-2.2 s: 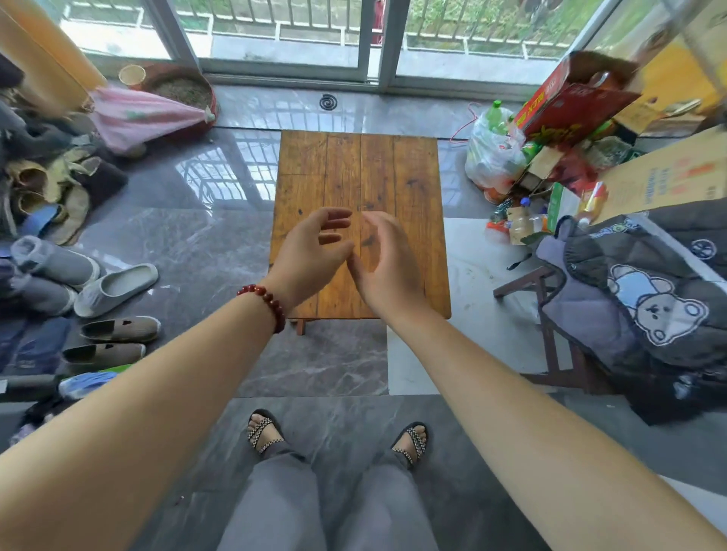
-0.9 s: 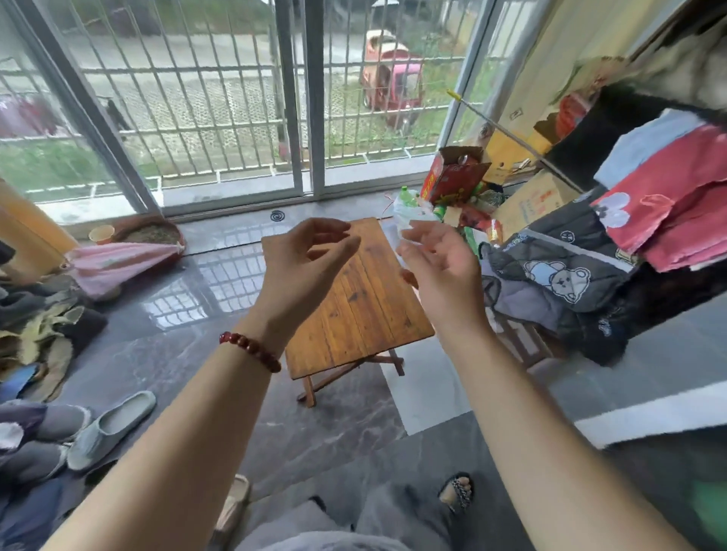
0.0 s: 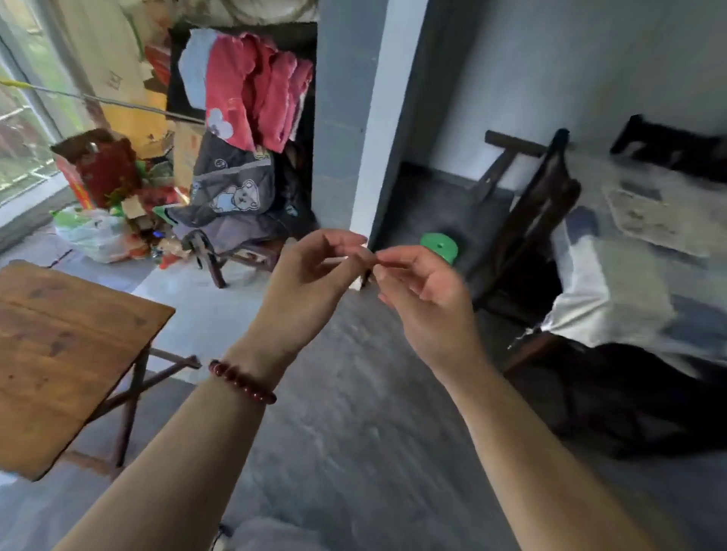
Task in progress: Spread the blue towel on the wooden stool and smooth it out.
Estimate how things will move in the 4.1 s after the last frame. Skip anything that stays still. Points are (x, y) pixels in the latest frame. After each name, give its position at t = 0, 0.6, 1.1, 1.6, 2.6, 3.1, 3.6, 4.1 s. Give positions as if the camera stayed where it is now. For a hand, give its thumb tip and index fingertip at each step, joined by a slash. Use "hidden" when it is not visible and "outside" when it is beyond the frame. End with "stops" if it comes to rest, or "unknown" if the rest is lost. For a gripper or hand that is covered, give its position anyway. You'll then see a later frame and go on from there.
left hand: (366, 255)/(370, 244) outside outside outside unknown
right hand: (369, 269)/(371, 259) outside outside outside unknown

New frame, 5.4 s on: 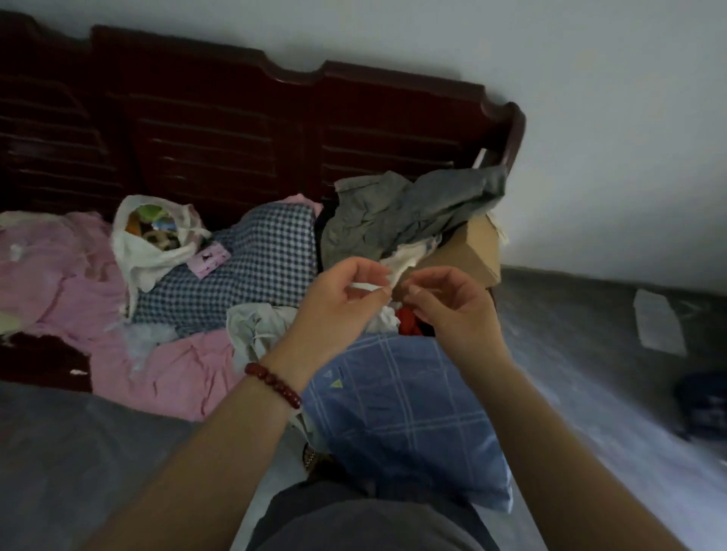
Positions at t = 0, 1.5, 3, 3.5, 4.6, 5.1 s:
blue plaid towel: (409, 415) (423, 415) (441, 404) (446, 437) outside outside
left hand: (389, 286)/(395, 274) (434, 380)/(441, 372) (447, 356)/(461, 348) (489, 412)/(480, 399) outside outside
right hand: (409, 287)/(409, 281) (457, 369)/(455, 342) (473, 355)/(478, 372) (505, 382)/(528, 432) outside outside

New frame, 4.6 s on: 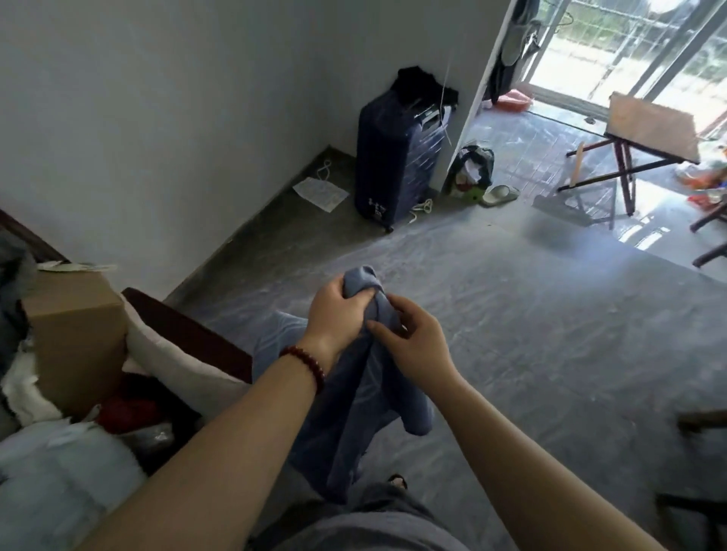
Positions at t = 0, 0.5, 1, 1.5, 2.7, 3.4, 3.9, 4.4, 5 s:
blue plaid towel: (346, 392) (516, 343) (573, 272) (623, 194) outside outside outside outside outside
left hand: (373, 283)/(373, 282) (541, 282)/(528, 263) (588, 250)/(582, 238) (647, 161)/(649, 164) outside outside outside outside outside
right hand: (366, 321)/(375, 296) (524, 285)/(520, 284) (616, 216)/(619, 223) (651, 178)/(665, 170) outside outside outside outside outside

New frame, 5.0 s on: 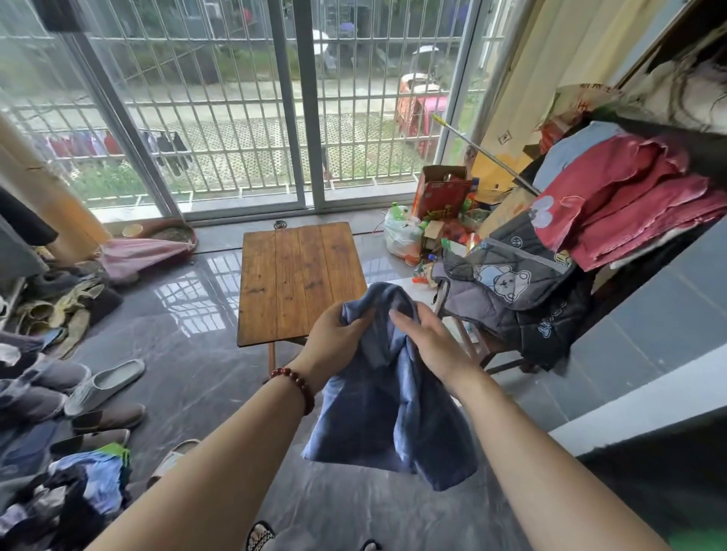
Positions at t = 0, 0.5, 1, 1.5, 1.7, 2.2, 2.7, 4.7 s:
blue plaid towel: (384, 398) (366, 389) (374, 350) (374, 372) (374, 374) (374, 370) (385, 366) (340, 355)
left hand: (370, 308)/(372, 314) (354, 291)/(336, 289) (412, 360)/(388, 307) (363, 340)/(380, 321) (383, 341)/(394, 335) (375, 310)/(358, 303) (395, 347)/(361, 317) (316, 271)/(316, 269)
right hand: (384, 316)/(389, 315) (388, 300)/(380, 314) (386, 282)/(374, 295) (371, 323)/(366, 305) (359, 316)/(361, 310) (405, 296)/(391, 290) (412, 286)/(401, 288) (382, 326)/(373, 339)

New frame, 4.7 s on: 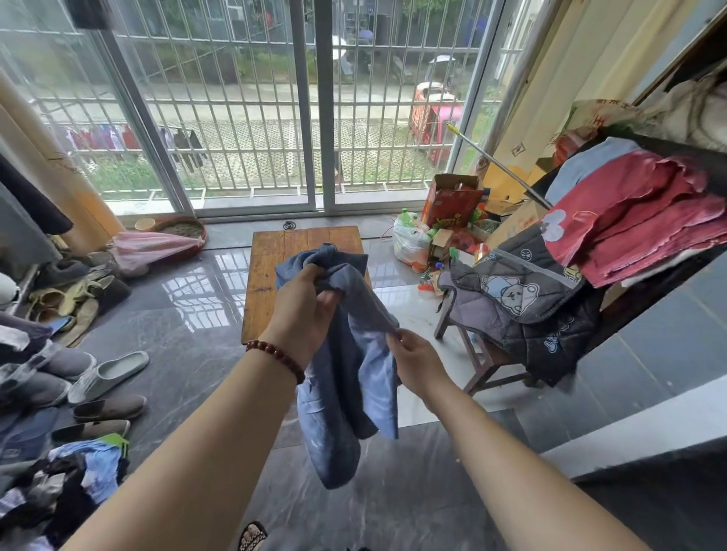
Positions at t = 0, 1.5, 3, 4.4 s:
blue plaid towel: (344, 358) (340, 390) (372, 361) (372, 377)
left hand: (325, 273)/(325, 271) (336, 291)/(338, 284) (309, 270)/(317, 280) (345, 270)/(349, 270)
right hand: (388, 331)/(378, 344) (357, 364)/(361, 322) (460, 277)/(451, 266) (416, 326)/(398, 327)

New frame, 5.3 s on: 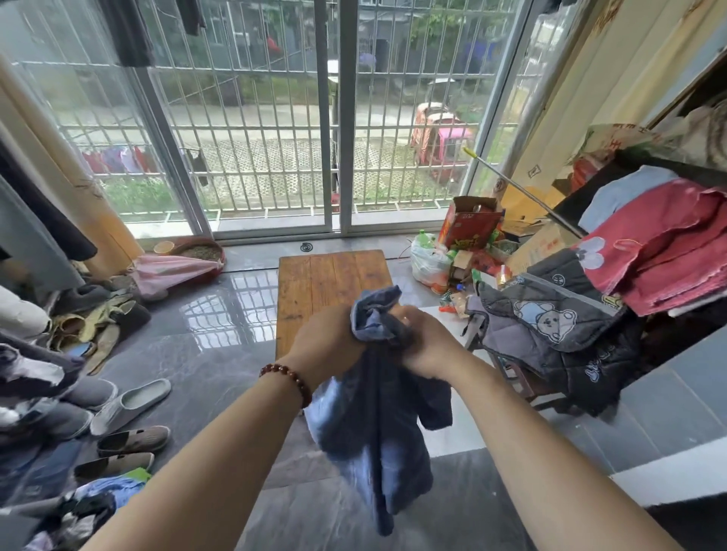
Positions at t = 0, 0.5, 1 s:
blue plaid towel: (377, 409) (292, 371) (221, 372)
left hand: (363, 324)/(361, 335) (257, 293)/(261, 286) (225, 311)/(231, 315)
right hand: (391, 346)/(380, 338) (340, 330)/(328, 328) (252, 308)/(247, 299)

